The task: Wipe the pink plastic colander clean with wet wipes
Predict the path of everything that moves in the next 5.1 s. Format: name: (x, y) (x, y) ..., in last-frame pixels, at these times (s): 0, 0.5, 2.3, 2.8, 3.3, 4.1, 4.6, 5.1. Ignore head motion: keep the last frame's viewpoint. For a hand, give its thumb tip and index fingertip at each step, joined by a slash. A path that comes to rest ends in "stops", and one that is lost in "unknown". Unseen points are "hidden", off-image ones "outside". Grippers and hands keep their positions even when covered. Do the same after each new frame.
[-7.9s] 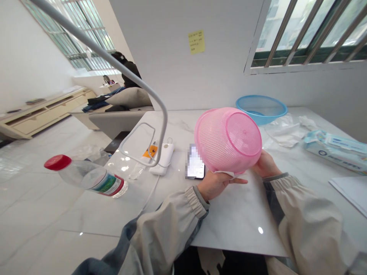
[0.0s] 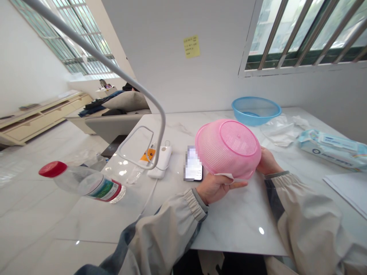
pink plastic colander: (228, 149) (230, 151) (233, 152) (234, 151) (234, 151) (238, 154) stops
left hand: (238, 183)/(235, 159) (239, 186)/(239, 161) (240, 187)/(239, 160) (240, 188)/(239, 161) (239, 188)/(239, 162) (240, 189)/(240, 168) (240, 191)/(241, 171) (238, 188)/(238, 170)

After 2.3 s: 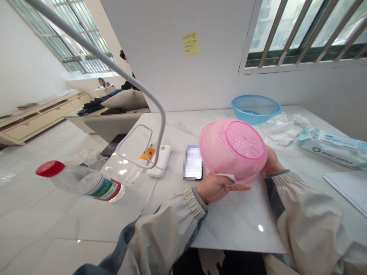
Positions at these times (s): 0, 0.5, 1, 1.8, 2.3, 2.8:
left hand: (240, 186)/(239, 159) (239, 186)/(239, 159) (239, 186)/(239, 161) (240, 188)/(240, 166) (239, 190)/(241, 169) (237, 187)/(238, 168)

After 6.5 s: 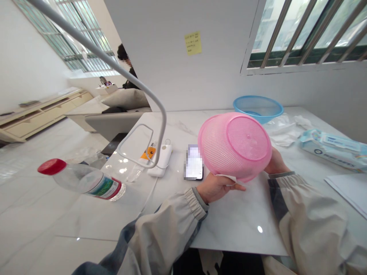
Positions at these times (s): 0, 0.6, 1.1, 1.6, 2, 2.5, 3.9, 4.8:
pink plastic colander: (235, 147) (235, 151) (234, 149) (234, 149) (239, 153) (233, 148) (239, 153) (242, 156)
left hand: (240, 186)/(240, 165) (242, 187)/(241, 166) (240, 186)/(240, 165) (242, 186)/(241, 166) (244, 190)/(244, 175) (241, 184)/(240, 165) (245, 188)/(246, 169) (245, 192)/(248, 176)
right hand: (257, 142)/(257, 143) (254, 146)/(256, 141) (255, 144)/(256, 144) (254, 146)/(255, 143) (259, 145)/(261, 143) (252, 146)/(254, 140) (258, 145)/(261, 142) (262, 143)/(266, 144)

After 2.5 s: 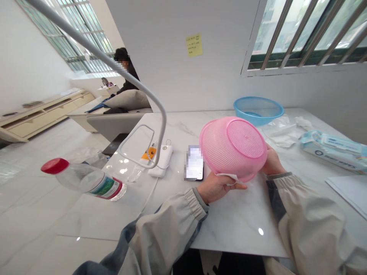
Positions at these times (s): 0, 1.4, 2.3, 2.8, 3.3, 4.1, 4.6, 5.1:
pink plastic colander: (233, 149) (239, 154) (242, 157) (242, 156) (242, 156) (240, 154) (243, 159) (230, 149)
white wet wipe: (229, 176) (232, 180) (233, 183) (233, 182) (233, 182) (233, 180) (231, 184) (227, 176)
left hand: (241, 185)/(240, 166) (244, 189)/(246, 170) (245, 193)/(248, 177) (245, 192)/(246, 178) (245, 192)/(246, 177) (245, 191)/(247, 173) (241, 194)/(245, 177) (240, 183)/(239, 164)
right hand: (252, 147)/(254, 141) (258, 146)/(261, 144) (262, 144)/(266, 145) (261, 145)/(266, 145) (259, 147)/(266, 144) (259, 147)/(266, 145) (263, 144)/(267, 146) (252, 147)/(251, 140)

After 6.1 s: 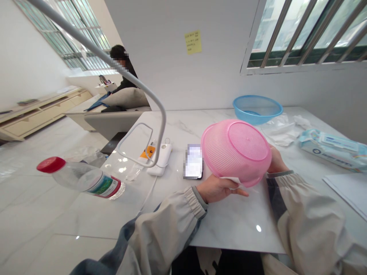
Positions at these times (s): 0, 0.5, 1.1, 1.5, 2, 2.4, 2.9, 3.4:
left hand: (243, 188)/(245, 169) (244, 191)/(247, 173) (244, 194)/(248, 176) (241, 187)/(242, 171) (239, 186)/(240, 162) (240, 185)/(240, 162) (239, 184)/(239, 166) (237, 181)/(238, 166)

